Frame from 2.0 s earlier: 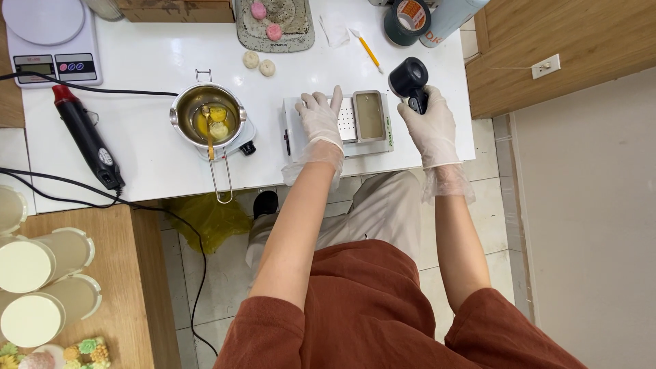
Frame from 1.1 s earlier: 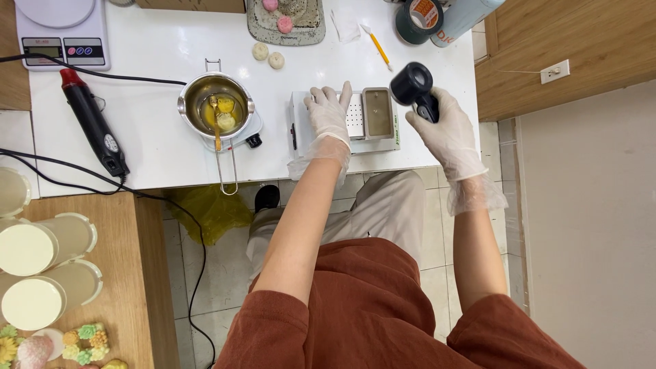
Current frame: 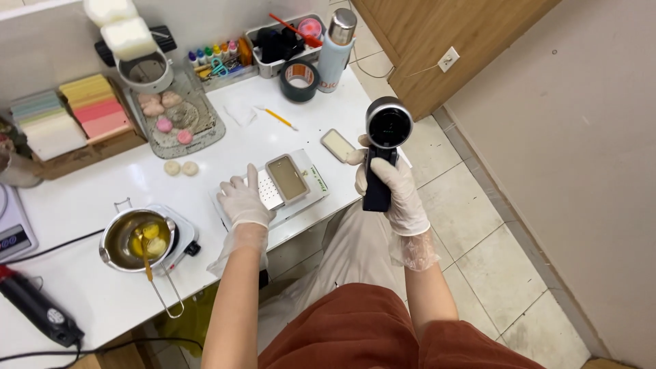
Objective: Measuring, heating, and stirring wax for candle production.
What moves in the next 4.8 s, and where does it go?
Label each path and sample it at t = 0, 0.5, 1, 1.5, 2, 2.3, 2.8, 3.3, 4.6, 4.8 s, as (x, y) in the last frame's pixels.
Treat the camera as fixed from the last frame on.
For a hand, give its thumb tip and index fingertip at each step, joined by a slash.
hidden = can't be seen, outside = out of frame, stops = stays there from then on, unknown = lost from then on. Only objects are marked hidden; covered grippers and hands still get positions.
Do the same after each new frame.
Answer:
black handheld fan: (384, 149) (409, 149) (418, 147) (411, 154) (368, 158) (334, 163) (321, 155) (326, 172) stops
small yellow-handled spatula: (278, 118) (278, 118) (278, 118) (278, 118) (278, 118) (278, 118) (278, 118) (278, 116) (355, 127) (337, 136)
right hand: (376, 160)/(364, 141) (392, 165)/(380, 147) (400, 166)/(387, 148) (395, 171)/(384, 157) (359, 169)/(360, 162) (333, 176)/(339, 171) (319, 165)/(331, 160) (287, 123)/(286, 106) (370, 116)/(353, 121) (337, 131)/(329, 133)

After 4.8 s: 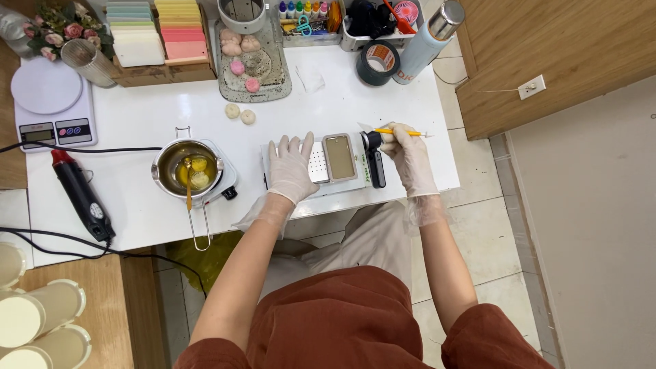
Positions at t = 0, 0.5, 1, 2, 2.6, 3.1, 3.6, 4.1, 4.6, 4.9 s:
small yellow-handled spatula: (396, 131) (365, 125) (350, 121) (346, 131) (349, 136) (349, 141) (352, 144) (331, 135) (228, 159) (216, 187)
left hand: (316, 189)/(309, 132) (343, 187)/(304, 128) (341, 186)/(304, 129) (341, 184)/(304, 128) (340, 184)/(304, 128) (340, 184)/(303, 128) (338, 185)/(304, 129) (332, 187)/(306, 134) (183, 226)/(127, 231) (193, 215)/(203, 210)
right hand: (399, 126)/(389, 126) (366, 116)/(358, 124) (344, 114)/(340, 124) (346, 122)/(342, 131) (345, 128)/(342, 141) (346, 133)/(343, 144) (354, 132)/(350, 145) (337, 118)/(331, 129) (240, 156)/(230, 150) (217, 194)/(209, 177)

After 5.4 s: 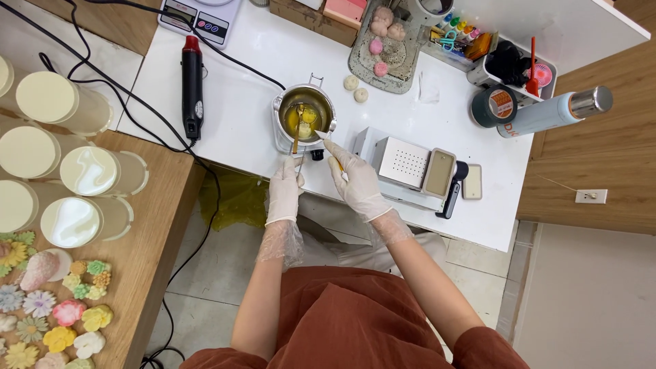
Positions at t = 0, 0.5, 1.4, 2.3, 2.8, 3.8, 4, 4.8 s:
small yellow-handled spatula: (334, 156) (338, 158) (395, 164) (476, 199) (548, 142) (493, 103) (486, 92) (474, 80)
left hand: (289, 158)/(306, 160) (288, 158)/(305, 162) (295, 155)/(308, 160) (287, 152)/(249, 142) (389, 152)/(365, 119) (419, 131)/(389, 118) (421, 128)/(391, 116) (419, 126)/(392, 112)
right hand: (330, 161)/(325, 142) (337, 166)/(330, 149) (418, 167)/(392, 154) (507, 206)/(482, 191) (569, 148)/(548, 137) (495, 97)/(489, 94) (490, 87)/(484, 84) (478, 77)/(473, 74)

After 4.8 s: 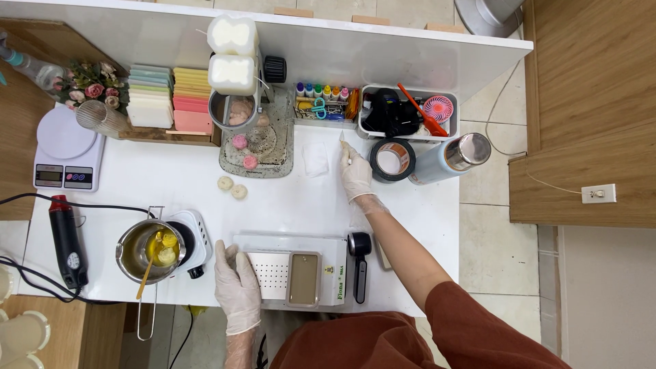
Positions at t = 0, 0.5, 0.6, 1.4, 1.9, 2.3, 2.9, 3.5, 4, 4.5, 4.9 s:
small yellow-handled spatula: (344, 150) (339, 148) (336, 148) (312, 194) (203, 236) (146, 250) (149, 239) (156, 234) (166, 231) (184, 204) (205, 214)
steel wax melting pot: (151, 250) (151, 250) (151, 250) (151, 250) (151, 250) (142, 253) (137, 257) (136, 257) (135, 256) (136, 257) (144, 246)
left hand: (242, 254)/(218, 242) (245, 253)/(221, 241) (243, 254)/(221, 242) (234, 270)/(209, 255) (69, 331)/(35, 330) (111, 306)/(145, 297) (95, 300)/(117, 307) (94, 297)/(118, 306) (97, 298)/(119, 306) (100, 298)/(123, 304) (112, 294)/(134, 292)
right hand: (345, 148)/(344, 143) (339, 148)/(338, 143) (340, 147)/(337, 141) (334, 198)/(312, 186) (221, 229)/(203, 227) (156, 250)/(157, 243) (150, 240)/(150, 238) (158, 238)/(157, 234) (172, 235)/(172, 232) (195, 199)/(186, 201) (226, 206)/(208, 210)

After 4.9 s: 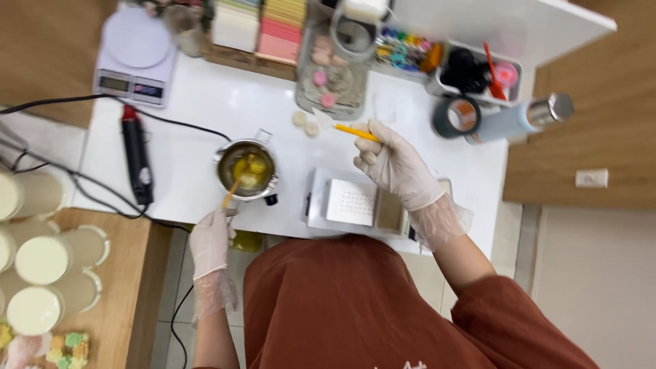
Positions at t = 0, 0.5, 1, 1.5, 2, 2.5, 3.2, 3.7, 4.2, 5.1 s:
small yellow-handled spatula: (355, 131) (499, 150) (525, 167) (449, 151) (404, 136) (402, 130) stops
black and red heat gun: (136, 156) (136, 156) (136, 156) (136, 156) (136, 156) (136, 156) (125, 154) (120, 178) (134, 173) (286, 276)
left hand: (221, 211)/(237, 212) (223, 222)/(208, 218) (221, 261)/(196, 261) (237, 282)/(207, 287) (227, 304)/(195, 312) (126, 265)/(98, 268) (122, 161)/(82, 157) (105, 165)/(92, 171) (90, 167)/(91, 172) outside
right hand: (380, 124)/(360, 127) (526, 161)/(508, 152) (561, 171)/(536, 167) (467, 152)/(454, 149) (393, 148)/(397, 134) (416, 127)/(423, 108) (302, 173)/(311, 149) (113, 238)/(148, 185) (98, 251)/(121, 170) (271, 322)/(284, 253)

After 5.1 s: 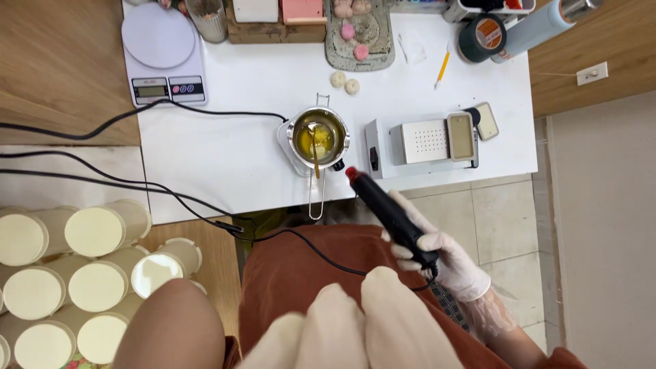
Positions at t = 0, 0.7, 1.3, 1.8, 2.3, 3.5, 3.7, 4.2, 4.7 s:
black and red heat gun: (392, 216) (376, 208) (385, 202) (387, 203) (368, 211) (349, 216) (354, 212) (354, 211) (363, 209)
left hand: (389, 274)/(345, 243) (326, 193)/(311, 195) (319, 183)/(321, 194) (310, 180)/(318, 191) (300, 178)/(315, 192) (294, 174)/(306, 191) stops
right hand: (425, 242)/(392, 192) (408, 230)/(383, 188) (420, 211)/(393, 180) (422, 213)/(396, 183) (395, 218)/(375, 189) (364, 226)/(356, 196) (364, 223)/(359, 193) (369, 219)/(362, 190) (378, 216)/(370, 187)

